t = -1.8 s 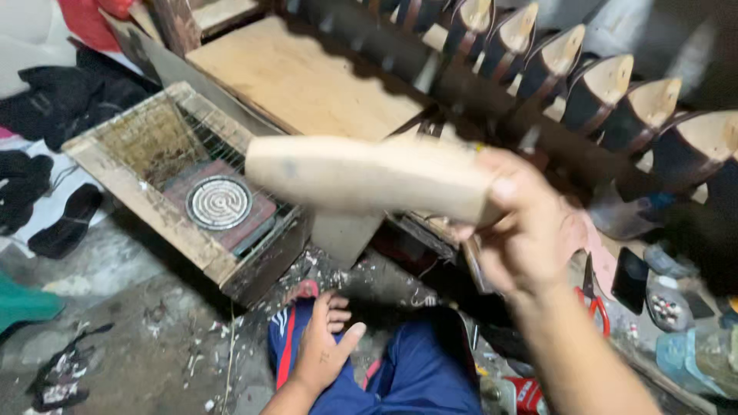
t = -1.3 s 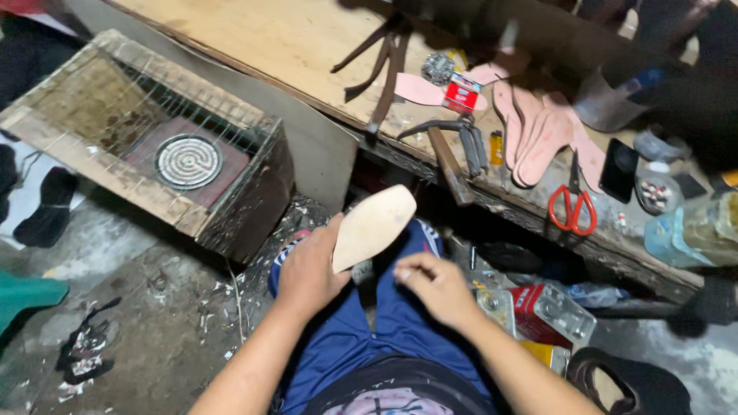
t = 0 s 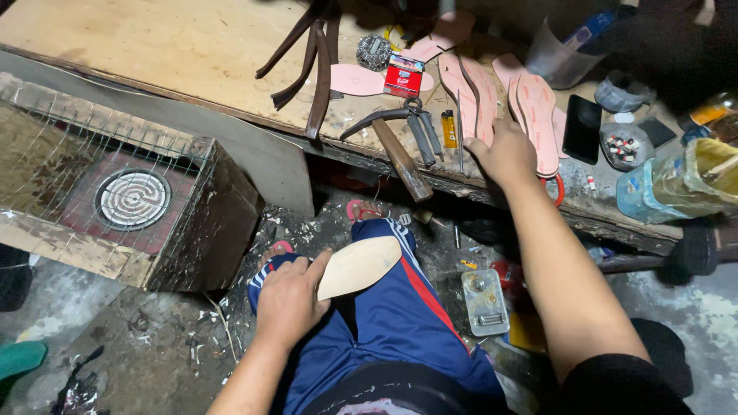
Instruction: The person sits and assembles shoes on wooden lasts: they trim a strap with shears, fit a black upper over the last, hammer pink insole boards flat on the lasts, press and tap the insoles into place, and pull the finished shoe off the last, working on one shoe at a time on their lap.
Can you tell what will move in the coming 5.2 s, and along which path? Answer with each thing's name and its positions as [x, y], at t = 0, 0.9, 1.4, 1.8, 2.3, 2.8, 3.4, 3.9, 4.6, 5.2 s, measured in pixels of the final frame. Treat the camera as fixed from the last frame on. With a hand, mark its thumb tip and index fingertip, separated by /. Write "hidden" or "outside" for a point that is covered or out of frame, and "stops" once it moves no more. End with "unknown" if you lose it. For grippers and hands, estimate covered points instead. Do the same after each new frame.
wooden shoe last: [355, 266] [338, 270] [296, 295] [311, 293] [305, 294] [312, 292] [298, 282] [299, 281] [309, 286] [306, 283]
pink insole with brown backing: [483, 101] [436, 315] [336, 281] [304, 290] [294, 290] [301, 289] [294, 300] [297, 297] [298, 282] [295, 279]
left hand: [322, 297]/[327, 250] [313, 306]/[303, 269] [304, 318]/[291, 281] [298, 322]/[285, 277] [295, 322]/[285, 277] [285, 294]/[284, 280] [255, 322]/[261, 296] [256, 318]/[263, 295] [286, 294]/[277, 269] [289, 307]/[277, 270]
right hand: [477, 139]/[496, 130] [437, 273]/[421, 260] [363, 296]/[346, 260] [330, 311]/[305, 275] [324, 315]/[297, 277] [329, 313]/[304, 270] [358, 288]/[362, 268] [364, 280]/[371, 268] [316, 301]/[305, 272] [314, 299]/[304, 269]

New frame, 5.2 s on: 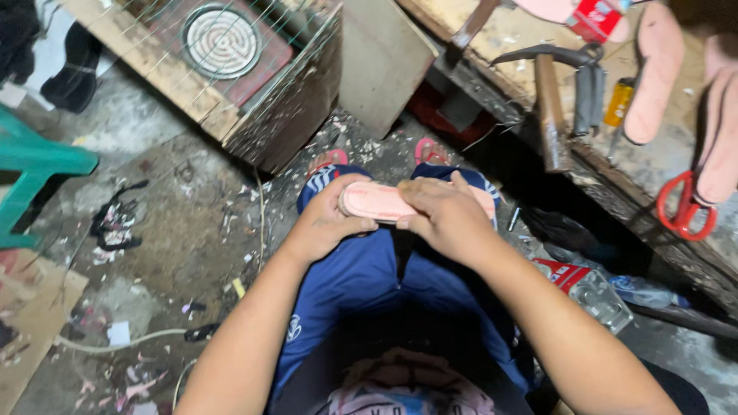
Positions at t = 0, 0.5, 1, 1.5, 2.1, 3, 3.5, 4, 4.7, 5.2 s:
wooden shoe last: [398, 209] [404, 212] [414, 215] [415, 210] [397, 220] [435, 225] [448, 226] [453, 230] [451, 227] [415, 226]
pink insole with brown backing: [413, 203] [416, 206] [422, 209] [422, 207] [419, 213] [427, 219] [435, 217] [441, 221] [440, 218] [418, 217]
left hand: [372, 225]/[370, 182] [378, 229]/[376, 186] [377, 230]/[377, 189] [378, 231]/[376, 189] [383, 240]/[381, 196] [375, 240]/[373, 199] [375, 237]/[373, 202] [376, 243]/[379, 206] [378, 238]/[378, 204] [376, 240]/[375, 197]
right hand: [402, 229]/[401, 193] [403, 231]/[403, 193] [522, 30]/[529, 29] [525, 26]/[531, 28] [403, 203]/[394, 194] [356, 216]/[356, 209] [347, 224]/[352, 215] [353, 228]/[357, 221] [349, 219]/[356, 210] [540, 133]/[569, 102]

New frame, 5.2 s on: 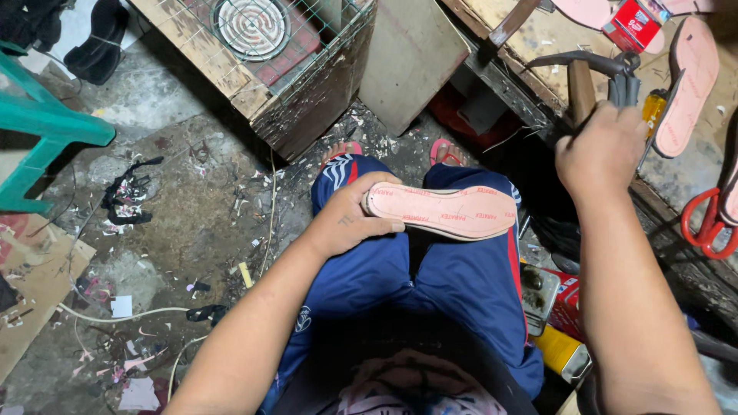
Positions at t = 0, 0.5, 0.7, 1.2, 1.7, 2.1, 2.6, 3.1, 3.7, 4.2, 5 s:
wooden shoe last: [438, 219] [437, 213] [443, 216] [442, 217] [448, 214] [465, 209] [470, 216] [344, 143] [335, 147] [362, 163] [433, 185]
pink insole with brown backing: [442, 210] [443, 205] [445, 207] [445, 209] [452, 211] [462, 202] [458, 236] [347, 137] [337, 143] [363, 173] [420, 188]
wooden-handled cobbler's hammer: [582, 95] [437, 210] [431, 223] [424, 217] [565, 106] [571, 163] [567, 240] [468, 228] [453, 230] [559, 120] [579, 103]
left hand: [398, 229]/[400, 187] [396, 226]/[401, 185] [397, 224]/[401, 185] [396, 227]/[401, 187] [421, 237]/[421, 182] [458, 206]/[470, 169] [464, 248]/[461, 213] [378, 144]/[350, 120] [367, 153]/[346, 134] [386, 191]/[361, 140] [430, 223]/[387, 141]
right hand: [569, 138]/[603, 109] [447, 245]/[454, 213] [432, 257]/[436, 218] [435, 257]/[442, 229] [552, 152]/[584, 115] [555, 204]/[546, 181] [533, 276]/[534, 250] [475, 267]/[483, 223] [453, 264]/[460, 223] [549, 168]/[577, 131] [445, 195]/[463, 139]

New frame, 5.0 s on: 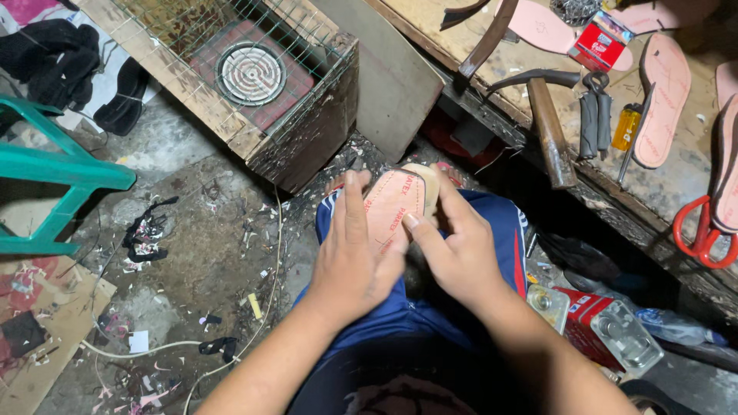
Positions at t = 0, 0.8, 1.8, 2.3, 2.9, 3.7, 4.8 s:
wooden shoe last: [398, 210] [402, 295] [438, 328] [432, 245] [430, 238] [439, 233] [436, 228]
pink insole with brown backing: [386, 213] [401, 198] [436, 253] [433, 239] [431, 235] [440, 230] [437, 225]
wooden-handled cobbler's hammer: [547, 122] [547, 122] [547, 122] [547, 122] [547, 122] [578, 115] [648, 149]
left hand: [400, 246]/[349, 173] [360, 259]/[434, 224] [405, 317]/[483, 256] [430, 272]/[440, 222] [467, 278]/[484, 248] [474, 270]/[489, 239] [472, 265]/[490, 233]
right hand: [411, 219]/[424, 167] [445, 236]/[454, 194] [478, 290]/[468, 252] [497, 278]/[503, 248] [492, 268]/[499, 250] [574, 160]/[601, 134] [540, 82]/[546, 77]

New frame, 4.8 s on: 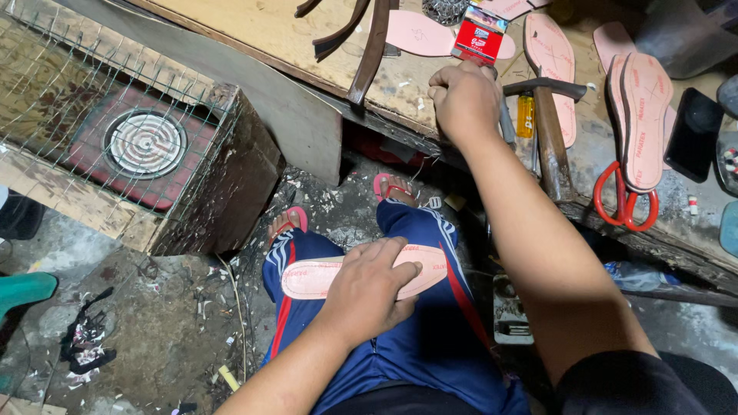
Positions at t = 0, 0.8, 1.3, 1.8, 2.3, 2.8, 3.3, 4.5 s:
left hand: [410, 305]/[418, 267] [411, 307]/[418, 269] [412, 306]/[419, 269] [411, 307]/[418, 268] [411, 306]/[418, 267] [410, 306]/[418, 268] [414, 300]/[416, 274] [417, 283]/[418, 271]
right hand: [432, 90]/[435, 85] [431, 92]/[446, 86] [432, 86]/[437, 88] [437, 71]/[440, 72] [434, 69]/[443, 64] [441, 81]/[444, 77] [439, 209]/[433, 204] [431, 281]/[430, 276]

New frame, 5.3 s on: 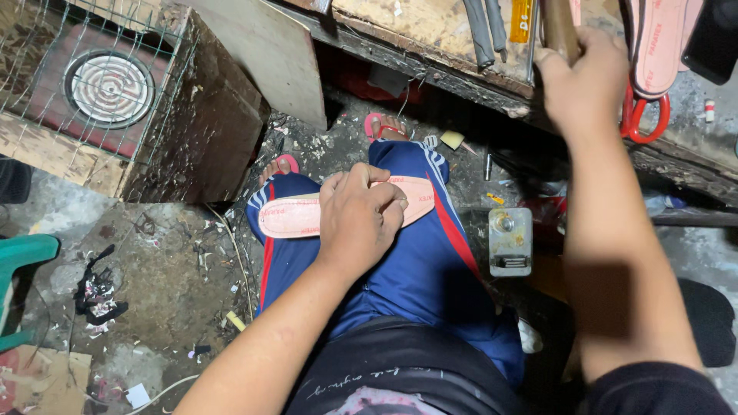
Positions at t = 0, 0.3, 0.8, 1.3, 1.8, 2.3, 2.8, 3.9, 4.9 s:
wooden shoe last: [346, 212] [344, 211] [342, 211] [343, 212] [344, 212] [345, 211] [342, 208] [340, 206] [343, 255]
pink insole with brown backing: [346, 209] [344, 207] [342, 208] [343, 208] [344, 208] [345, 208] [342, 205] [339, 202] [308, 179]
wooden-handled cobbler's hammer: [559, 29] [488, 179] [467, 241] [460, 230] [471, 229] [550, 288] [454, 236] [483, 248] [533, 206]
left hand: [401, 203]/[398, 201] [398, 205]/[396, 202] [398, 206]/[394, 204] [401, 218]/[395, 205] [402, 235]/[392, 184] [401, 234]/[391, 179] [402, 231]/[390, 179] [401, 226]/[386, 180] [325, 239]/[365, 176]
right hand: [545, 57]/[576, 32] [492, 211]/[492, 199] [461, 274]/[465, 230] [460, 264]/[461, 221] [468, 266]/[470, 244] [492, 292]/[486, 279] [451, 264]/[456, 237] [459, 267]/[461, 245] [485, 233]/[490, 213]

